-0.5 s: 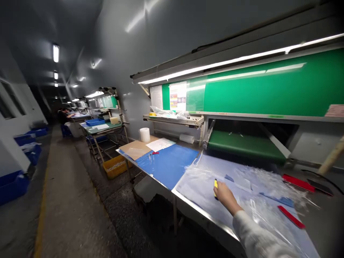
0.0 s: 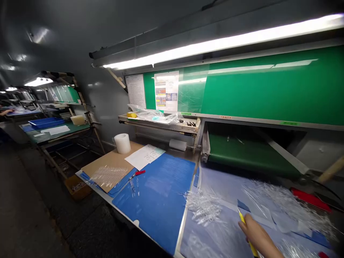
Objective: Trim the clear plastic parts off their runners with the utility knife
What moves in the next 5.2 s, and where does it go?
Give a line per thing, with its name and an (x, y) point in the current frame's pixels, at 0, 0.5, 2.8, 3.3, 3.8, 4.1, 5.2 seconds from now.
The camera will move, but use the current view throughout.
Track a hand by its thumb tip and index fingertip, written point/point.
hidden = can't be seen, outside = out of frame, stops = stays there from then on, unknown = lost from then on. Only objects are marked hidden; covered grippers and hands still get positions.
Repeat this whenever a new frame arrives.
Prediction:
yellow and black utility knife: (246, 229) (242, 218) (269, 209) (274, 207) (248, 206) (244, 205) hidden
clear plastic part: hidden hidden hidden (240, 193) (219, 190) (219, 194) (222, 189)
right hand: (239, 218)/(239, 223) (244, 222)/(240, 220) (257, 207)/(252, 200) (254, 191)/(254, 200) (242, 196)/(237, 208) (238, 194)/(234, 212) unknown

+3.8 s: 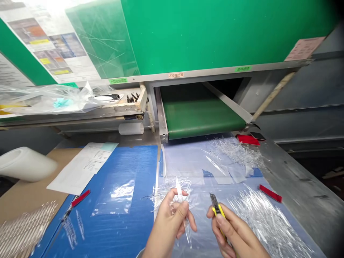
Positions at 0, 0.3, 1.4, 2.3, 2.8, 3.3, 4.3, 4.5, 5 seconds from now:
yellow and black utility knife: (221, 219) (217, 224) hidden (214, 226) (227, 214) (215, 230) (219, 232) (217, 222) (214, 222)
clear plastic part: (183, 210) (184, 219) (186, 223) (188, 218) (186, 234) (189, 219) hidden hidden hidden
clear plastic part: hidden hidden hidden hidden hidden hidden hidden (200, 221) (196, 215)
left hand: (188, 195)/(187, 195) (190, 197)/(191, 201) (196, 215)/(196, 231) (195, 215)/(192, 236) (199, 219)/(192, 244) (196, 213)/(193, 235) (186, 186)/(195, 186) (182, 187)/(193, 187) (196, 200)/(198, 205)
right hand: (214, 211)/(209, 220) (209, 215)/(206, 234) unknown

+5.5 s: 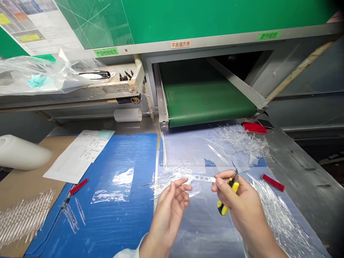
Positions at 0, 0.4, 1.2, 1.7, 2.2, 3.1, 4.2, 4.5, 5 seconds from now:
yellow and black utility knife: (229, 193) (212, 200) (212, 209) (212, 207) (217, 206) (236, 161) (227, 198) (228, 184) (220, 204)
clear plastic part: (200, 178) (183, 195) (189, 201) (187, 203) (184, 218) (169, 180) hidden hidden hidden
clear plastic part: hidden hidden hidden hidden hidden hidden (196, 197) (196, 177) (181, 185)
left hand: (181, 183)/(190, 183) (183, 182)/(190, 185) (193, 197)/(192, 211) (193, 200)/(191, 216) (194, 200)/(192, 214) (172, 185)/(174, 187) (205, 190)/(208, 200) (186, 176)/(192, 178) (182, 171)/(187, 172)
right hand: (213, 178)/(214, 181) (202, 199)/(196, 201) (196, 203)/(197, 216) (197, 203)/(196, 210) (202, 200)/(201, 206) (225, 158)/(227, 162) (211, 179)/(206, 179) (213, 169)/(215, 176) (210, 181)/(209, 191)

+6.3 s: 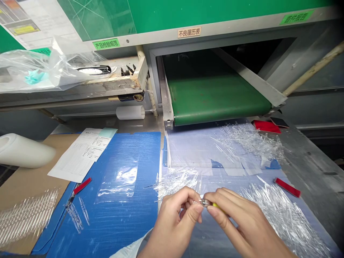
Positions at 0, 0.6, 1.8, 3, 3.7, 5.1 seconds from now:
yellow and black utility knife: (221, 210) (223, 208) (218, 198) (246, 160) (213, 213) (218, 204)
clear plastic part: (197, 203) (196, 200) (195, 203) (172, 181) hidden hidden
left hand: (204, 200)/(202, 213) (207, 203)/(201, 222) (203, 201)/(200, 211) (180, 185)/(179, 191) (191, 182)/(193, 182) (200, 197)/(199, 207)
right hand: (207, 207)/(202, 209) (223, 191)/(216, 190) (205, 195)/(202, 199) (227, 155)/(231, 155) (197, 197)/(197, 204) (204, 199)/(205, 212)

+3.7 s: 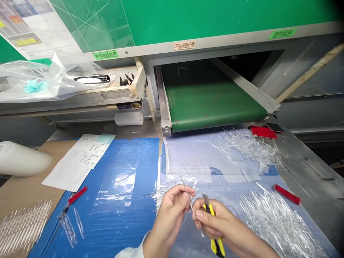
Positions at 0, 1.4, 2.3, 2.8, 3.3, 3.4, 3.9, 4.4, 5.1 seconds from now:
yellow and black utility knife: (212, 225) (217, 216) (215, 203) (224, 194) (282, 212) (284, 208) (233, 149) (227, 166) (211, 217)
clear plastic part: (191, 205) (193, 210) (193, 224) (194, 230) hidden hidden hidden hidden hidden
left hand: (189, 192)/(191, 192) (198, 208)/(198, 218) (203, 212)/(199, 220) (204, 214)/(201, 220) (178, 195)/(179, 190) (173, 191)/(173, 186) (166, 192)/(169, 192) (172, 190)/(176, 187) (197, 195)/(202, 199)
right hand: (195, 208)/(196, 215) (202, 210)/(204, 224) (198, 202)/(203, 201) (203, 192)/(208, 199) (253, 199)/(254, 203) (253, 192)/(256, 195) (217, 148)/(220, 145) unknown

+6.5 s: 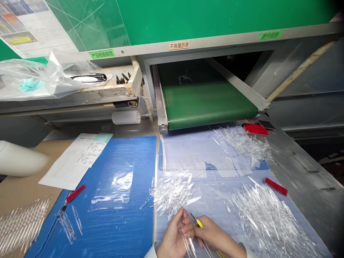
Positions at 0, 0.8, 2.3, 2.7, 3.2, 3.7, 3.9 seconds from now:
yellow and black utility knife: (206, 234) (216, 216) (220, 206) (227, 196) (215, 204) (211, 207) (211, 207)
bunch of clear plastic parts: (188, 241) (182, 222) (185, 218) (173, 209) (172, 198) (174, 206) (174, 205)
left hand: (185, 205)/(186, 217) (194, 210)/(191, 211) (208, 216)/(209, 221) (186, 195)/(191, 200) (186, 187)/(190, 192) (193, 198)/(191, 206) (193, 199)/(191, 207)
right hand: (190, 232)/(196, 242) (198, 197)/(198, 206) (201, 183)/(196, 188) (210, 180)/(211, 185) (208, 206)/(196, 206) (196, 202)/(200, 217) (196, 201)/(199, 217)

